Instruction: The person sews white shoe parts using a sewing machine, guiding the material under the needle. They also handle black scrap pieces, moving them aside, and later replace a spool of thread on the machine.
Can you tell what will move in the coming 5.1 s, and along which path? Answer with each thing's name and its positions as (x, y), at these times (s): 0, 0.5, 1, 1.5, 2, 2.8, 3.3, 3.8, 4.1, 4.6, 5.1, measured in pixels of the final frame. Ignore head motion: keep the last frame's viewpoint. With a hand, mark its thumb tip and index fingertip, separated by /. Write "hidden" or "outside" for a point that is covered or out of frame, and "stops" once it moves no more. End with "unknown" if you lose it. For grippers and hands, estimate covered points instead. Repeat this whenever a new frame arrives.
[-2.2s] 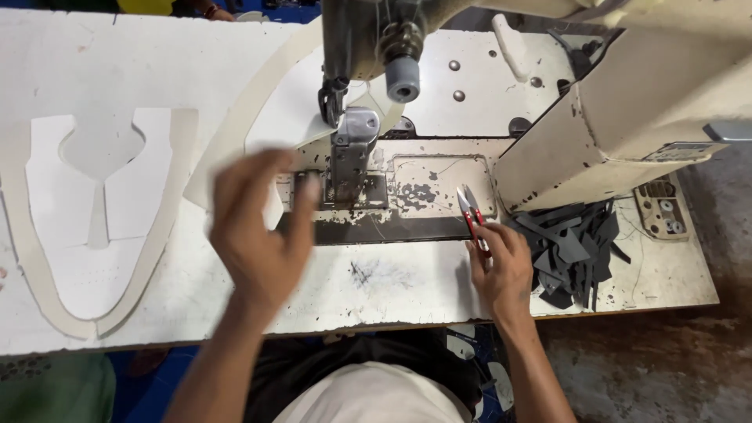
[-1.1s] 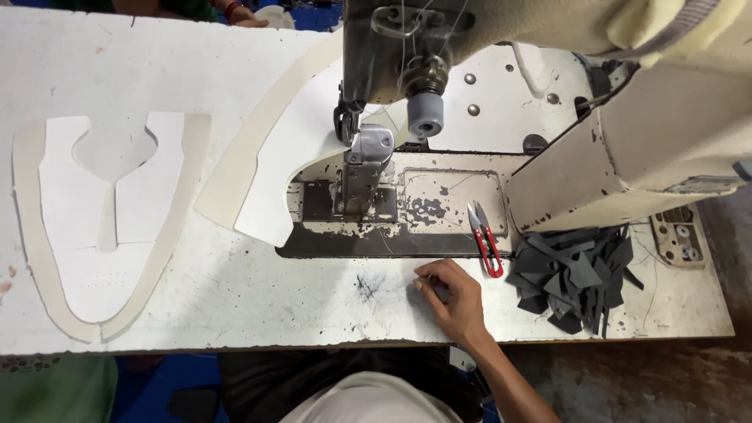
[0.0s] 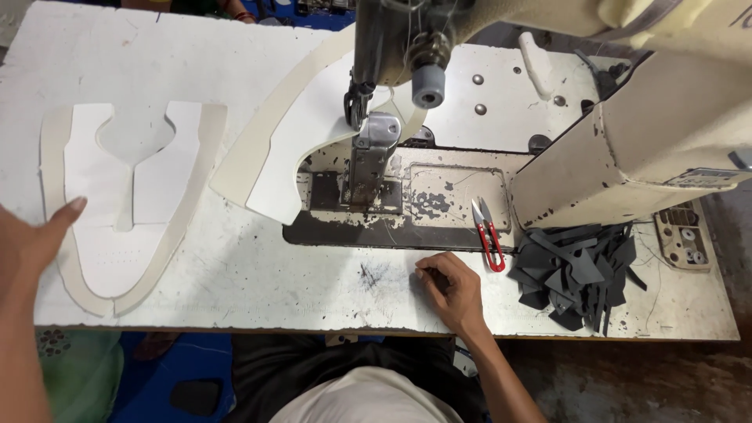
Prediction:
red-handled thread snips: (488, 235) (488, 235) (488, 235) (488, 235) hidden hidden hidden (486, 220) (501, 204) (498, 178) (495, 152)
white shoe upper with cream border: (308, 112) (308, 112) (308, 112) (308, 112) (308, 112) (308, 112) (308, 112) (308, 112) (338, 66) (338, 37) outside
white shoe upper with cream border: (125, 209) (125, 199) (105, 293) (239, 373) (370, 203) (374, 154) (373, 141) (381, 148) stops
left hand: (79, 203)/(45, 191) (110, 212)/(63, 209) (56, 286)/(32, 238) (185, 405)/(196, 372) (322, 175)/(312, 132) (327, 147)/(317, 108) (325, 138)/(315, 98) (330, 27)/(329, 1) (392, 44)/(385, 57) outside outside
right hand: (421, 273)/(420, 267) (420, 272)/(420, 267) (321, 320)/(312, 311) (331, 367)/(335, 328) (437, 199)/(468, 157) (431, 179)/(439, 152) (447, 165)/(461, 136) (491, 235)/(499, 225) (508, 212)/(508, 211) (434, 104)/(441, 102) (476, 165)/(490, 163)

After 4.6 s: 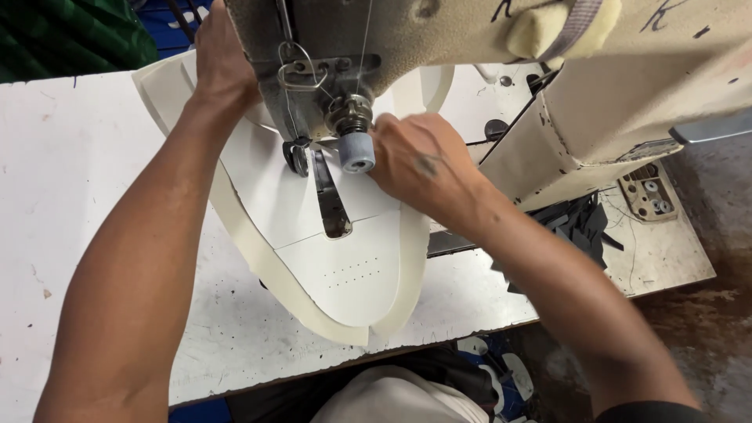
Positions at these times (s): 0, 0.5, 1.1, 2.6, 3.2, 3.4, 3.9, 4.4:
red-handled thread snips: (461, 197) (452, 171) (466, 246) hidden hidden hidden hidden (456, 258)
white shoe upper with cream border: (261, 112) (258, 73) hidden hidden hidden hidden hidden hidden
white shoe upper with cream border: (325, 200) (325, 200) (325, 200) (327, 217) (323, 186) (323, 180) (327, 165) (356, 166)
left hand: (301, 42)/(274, 42) (244, 3)/(228, 6) (208, 274)/(149, 247) (310, 258)/(296, 224) (305, 221)/(297, 189) (302, 213)/(295, 182) (302, 196)/(298, 168) (298, 169)/(306, 141)
right hand: (380, 140)/(387, 135) (436, 187)/(449, 180) (458, 244)/(462, 222) (389, 220)/(378, 208) (392, 192)/(378, 171) (388, 179)/(377, 169) (387, 173)/(375, 161) (381, 208)/(372, 197)

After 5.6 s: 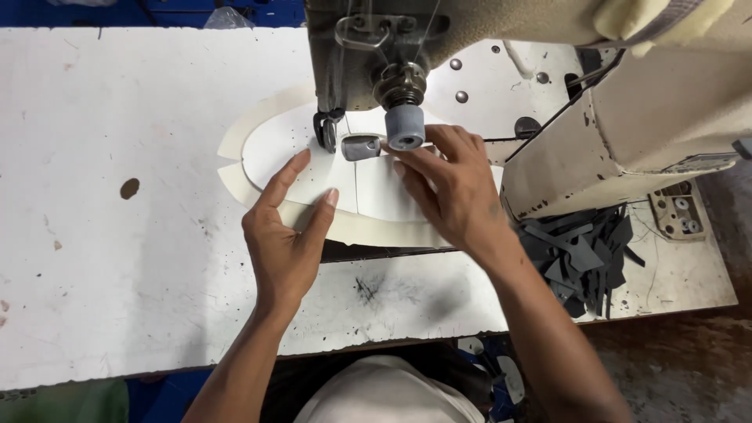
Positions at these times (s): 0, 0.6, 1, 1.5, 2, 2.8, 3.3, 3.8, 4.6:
white shoe upper with cream border: (376, 165) (371, 165) (371, 175) (368, 189) (344, 196) (307, 179) (306, 174) (296, 141) (297, 127)
left hand: (330, 194)/(302, 152) (320, 179)/(302, 132) (317, 167)/(301, 119) (344, 200)/(321, 158) (310, 171)/(312, 139) (282, 221)/(284, 170) (287, 212)/(286, 162) (284, 177)/(280, 131) (287, 169)/(277, 124)
right hand: (398, 171)/(386, 145) (394, 172)/(374, 152) (390, 178)/(371, 153) (378, 192)/(367, 161) (409, 200)/(434, 158) (446, 146)/(452, 123) (703, 185)/(720, 176) (695, 198)/(705, 189) (697, 184)/(701, 166)

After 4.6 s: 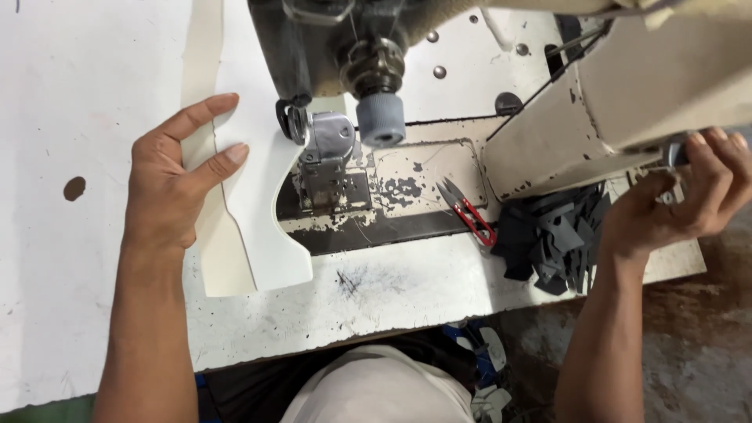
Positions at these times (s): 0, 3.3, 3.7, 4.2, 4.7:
red-handled thread snips: (468, 213) (468, 213) (468, 213) (404, 232) (240, 231)
white shoe upper with cream border: (259, 106) (181, 206) (139, 223) (161, 214) (157, 211)
left hand: (250, 154)/(235, 103) (215, 283)/(200, 263) (183, 284)/(160, 266) (191, 281)/(147, 258) (192, 278)/(147, 255)
right hand: (684, 160)/(688, 140) (729, 199)/(736, 173) (502, 224)/(503, 192) (416, 228)/(410, 225) (243, 235)/(265, 230)

